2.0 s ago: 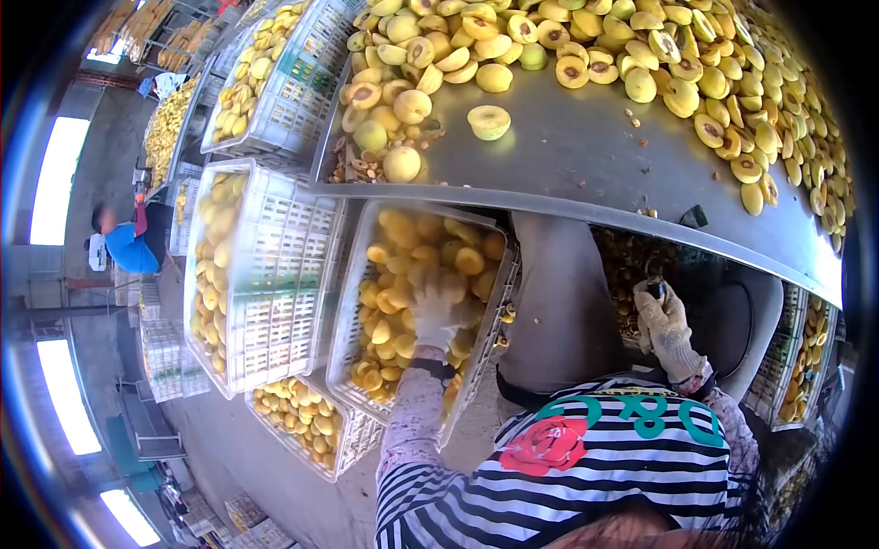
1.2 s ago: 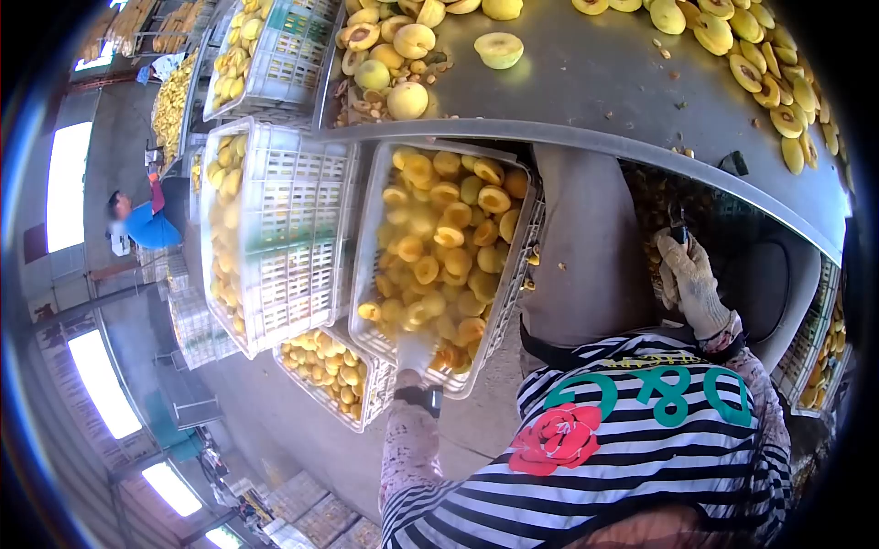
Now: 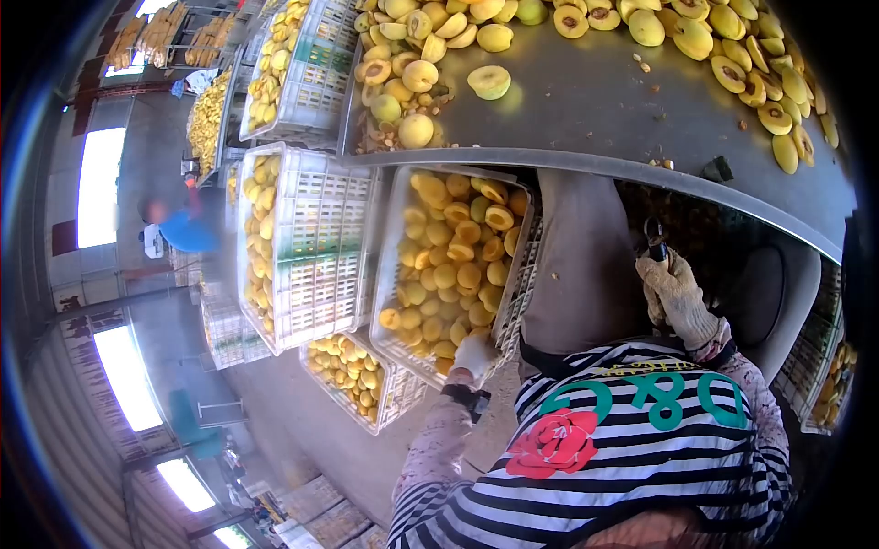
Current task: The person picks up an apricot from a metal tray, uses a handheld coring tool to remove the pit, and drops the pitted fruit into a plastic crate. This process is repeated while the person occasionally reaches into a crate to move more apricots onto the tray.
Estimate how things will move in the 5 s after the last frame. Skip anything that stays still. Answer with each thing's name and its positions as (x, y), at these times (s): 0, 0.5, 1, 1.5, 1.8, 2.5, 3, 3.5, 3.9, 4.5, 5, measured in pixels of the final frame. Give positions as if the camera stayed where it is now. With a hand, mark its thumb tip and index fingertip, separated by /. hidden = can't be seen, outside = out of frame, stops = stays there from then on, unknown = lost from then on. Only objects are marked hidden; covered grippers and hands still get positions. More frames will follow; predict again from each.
metal loop coring tool: (657, 247) (638, 250) (639, 257) (634, 260) (655, 248) (794, 238) (791, 225) (790, 235) (777, 232) (690, 241) (657, 239)
yellow apricot half: hidden hidden hidden hidden hidden hidden hidden hidden (720, 165) (686, 214) (651, 209)
left hand: (496, 350)/(492, 341) (412, 319)/(411, 320) (456, 355)/(446, 337) (441, 269)/(433, 255) (464, 309)/(450, 293) (696, 1)/outside (696, 6)/outside (637, 70)/(627, 46) (727, 175)/(730, 142) (652, 165)/(686, 183) (621, 162)/(651, 176)
right hand: (642, 262)/(650, 268) (625, 262)/(635, 268) (621, 267)/(631, 272) (619, 276)/(631, 284) (638, 265)/(646, 272) (782, 252)/(777, 282) (785, 236)/(781, 245) (781, 249)/(773, 258) (773, 235)/(754, 252) (680, 258)/(668, 262) (643, 254)/(633, 248)

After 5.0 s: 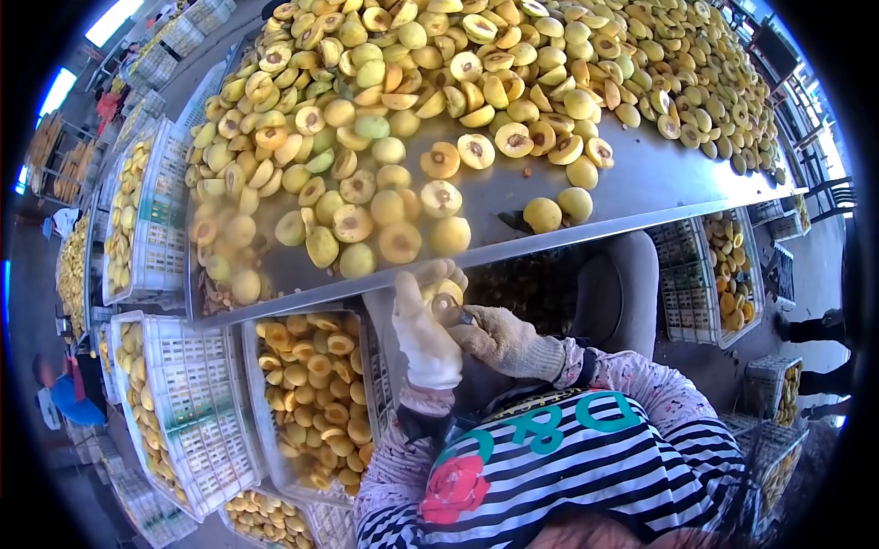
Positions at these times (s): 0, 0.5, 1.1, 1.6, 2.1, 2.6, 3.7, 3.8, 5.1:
metal loop coring tool: (463, 316) (481, 324) (487, 327) (484, 322) (505, 316) (512, 330) (450, 324) (465, 320) (528, 276)
yellow apricot half: (442, 298) (464, 296) (481, 301) (484, 295) (496, 288) (487, 295) hidden hidden hidden
left hand: (402, 273)/(435, 270) (438, 265)/(446, 237) (464, 261)/(475, 247) (469, 261)/(488, 239) (477, 252)/(497, 237) (459, 260)/(477, 242) (328, 252)/(306, 238) (331, 240)/(299, 217) (408, 275)/(447, 244)
right hand: (452, 335)/(448, 332) (476, 341)/(478, 360) (482, 344)/(486, 361) (482, 329)/(492, 359) (519, 305)/(532, 350) (520, 314)/(527, 355) (450, 340)/(450, 341) (466, 334)/(465, 337) (525, 290)/(512, 293)

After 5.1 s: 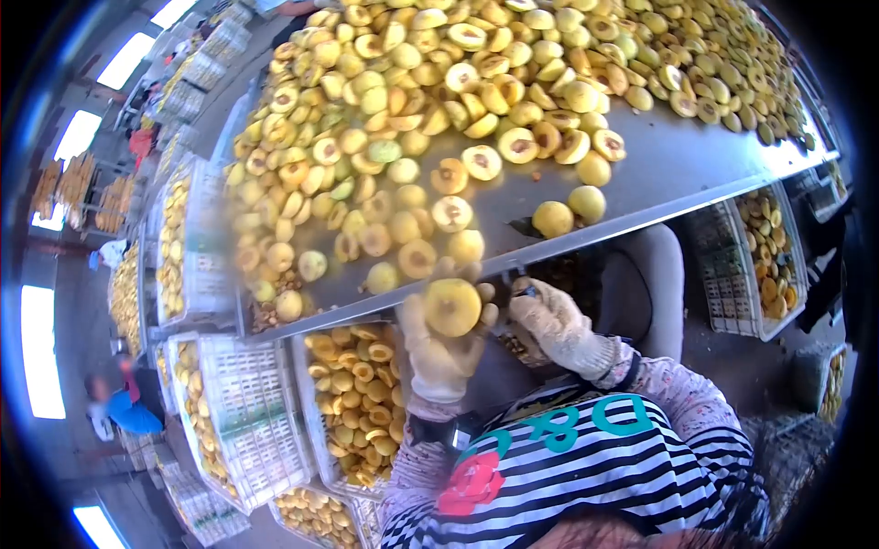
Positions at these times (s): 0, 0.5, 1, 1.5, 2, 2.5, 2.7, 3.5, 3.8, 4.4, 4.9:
metal loop coring tool: (522, 288) (503, 298) (489, 315) (505, 316) (517, 287) (494, 324) (491, 328) (496, 346) (465, 320) (489, 317) (510, 314)
greenish-yellow apricot half: (382, 279) (382, 276) (440, 299) (485, 301) (482, 301) (475, 309) (480, 308) (487, 322) hidden hidden hidden
yellow apricot half: (416, 258) (416, 258) (416, 258) (416, 258) (416, 258) (416, 258) (416, 258) (416, 258) (416, 258) (447, 291) (489, 299)
left hand: (408, 295)/(444, 263) (389, 280)/(367, 264) (405, 297)/(435, 262) (457, 277)/(478, 274) (469, 290)/(478, 266) (449, 288)/(462, 277) (453, 287)/(473, 276) (463, 286)/(481, 273) (366, 350)/(361, 341) (451, 282)/(450, 263) (456, 272)/(493, 270)
right hand: (516, 302)/(509, 305) (498, 315)/(505, 327) (489, 335)/(479, 336) (494, 337)/(490, 328) (512, 299)/(506, 317) (482, 337)/(482, 347) (483, 343)/(481, 356) (511, 325)/(525, 375) (473, 327)/(484, 358) (488, 339)/(492, 354) (501, 330)/(505, 323)

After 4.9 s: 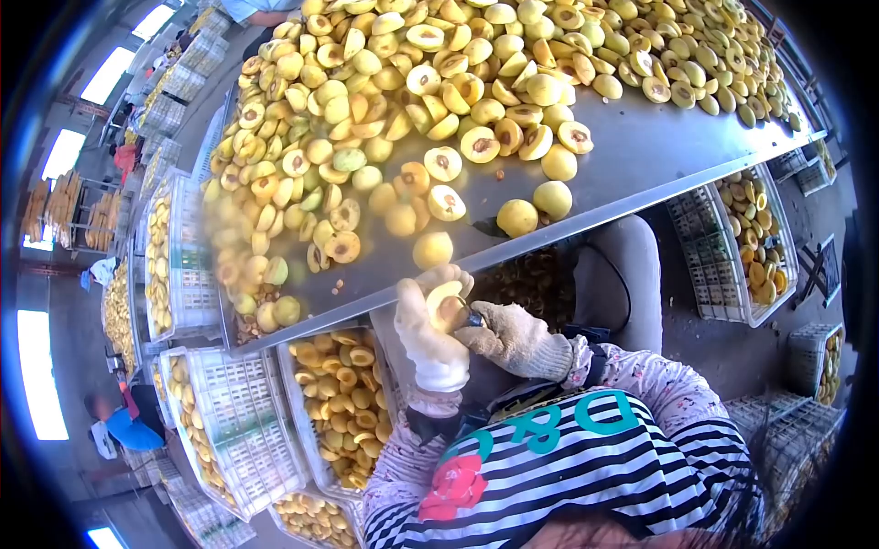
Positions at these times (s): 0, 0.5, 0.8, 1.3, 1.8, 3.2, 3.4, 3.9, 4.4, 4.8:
metal loop coring tool: (471, 318) (472, 328) (466, 330) (457, 341) (445, 332) (478, 317) (470, 319) (464, 332) (449, 341) (446, 323)
yellow apricot half: (446, 305) (452, 307) (452, 308) (455, 313) (392, 331) hidden hidden hidden hidden hidden
yellow apricot half: (433, 250) (433, 250) (433, 250) (433, 250) (433, 250) (447, 311) (448, 308) (444, 312) (451, 317) (360, 348)
left hand: (407, 282)/(447, 276) (431, 278)/(451, 268) (429, 270)/(450, 254) (430, 283)/(454, 266) (386, 315)/(374, 291) (417, 287)/(437, 273) (411, 287)/(437, 276) (433, 283)/(451, 275) (441, 294)/(464, 287) (337, 332)/(344, 316)
right hand: (461, 335)/(468, 327) (462, 347)/(464, 343) (459, 337)/(475, 359) (460, 341)/(474, 370) (455, 326)/(471, 366) (465, 335)/(471, 345) (456, 330)/(464, 343) (450, 348)/(459, 361) (458, 333)/(472, 374) (464, 310)/(475, 350)

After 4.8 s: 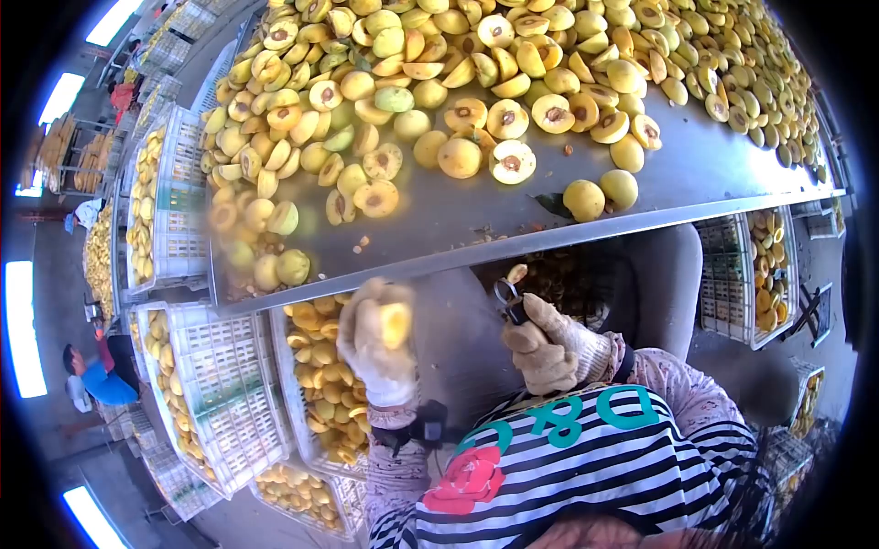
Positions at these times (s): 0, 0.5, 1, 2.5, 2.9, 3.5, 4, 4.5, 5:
metal loop coring tool: (514, 307) (513, 316) (541, 306) (528, 325) (524, 329) (523, 321) (495, 341) (491, 334) (521, 314)
yellow apricot half: (375, 198) (379, 196) (506, 290) (512, 299) (505, 299) (520, 302) (502, 316) (368, 333) hidden
left hand: (376, 306)/(384, 285) (374, 206)/(366, 176) (496, 264)/(511, 264) (523, 299)/(530, 278) (494, 300)/(492, 253) (529, 275)/(543, 271) (504, 294)/(532, 287) (349, 322)/(345, 303) (312, 233)/(301, 223)
right hand: (535, 295)/(545, 343) (530, 330)/(536, 372) (530, 319)/(528, 341) (519, 350)/(505, 349) (524, 342)/(517, 373) (522, 332)/(535, 368) (509, 331)/(521, 376) (516, 324)/(519, 377) (541, 310)/(546, 360)

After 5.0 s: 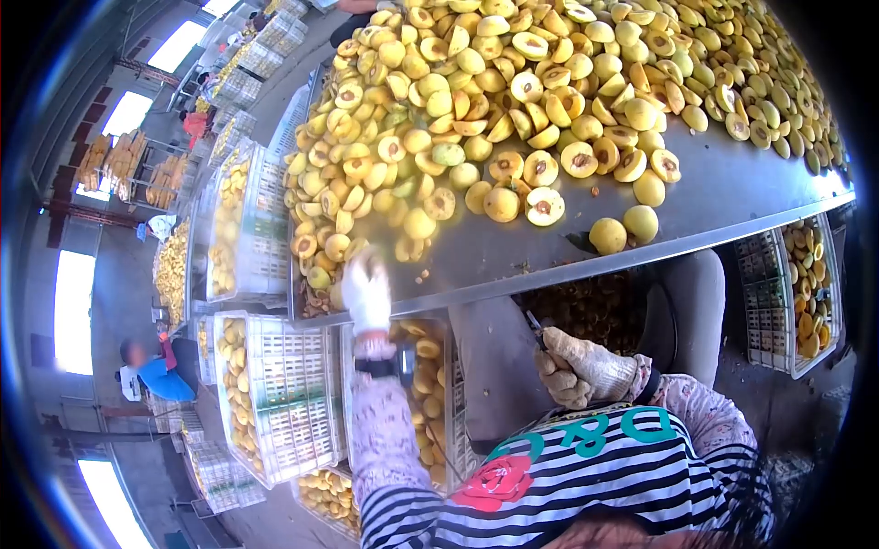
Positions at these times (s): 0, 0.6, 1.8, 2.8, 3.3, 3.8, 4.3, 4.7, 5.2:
metal loop coring tool: (537, 331) (539, 330) (541, 333) (527, 360) (535, 320) (555, 322) (541, 326) (552, 312) (529, 336)
yellow apricot half: (419, 222) (419, 222) (419, 222) (419, 222) (419, 222) (459, 226) (528, 307) (492, 329) (505, 326)
left hand: (380, 263)/(372, 255) (505, 314)/(508, 303) (502, 295)/(537, 304) (519, 283)/(507, 322) (399, 335)/(400, 330) (461, 231)/(456, 212) (496, 288)/(520, 280) (491, 313)/(491, 302) (485, 298)/(505, 291)
right hand: (554, 328)/(557, 371) (530, 342)/(529, 358) (526, 352)/(523, 349) (535, 362)/(551, 395) (537, 332)/(544, 362) (553, 336)/(565, 360) (530, 336)/(527, 345) (544, 331)/(545, 349) (516, 348)/(523, 360)

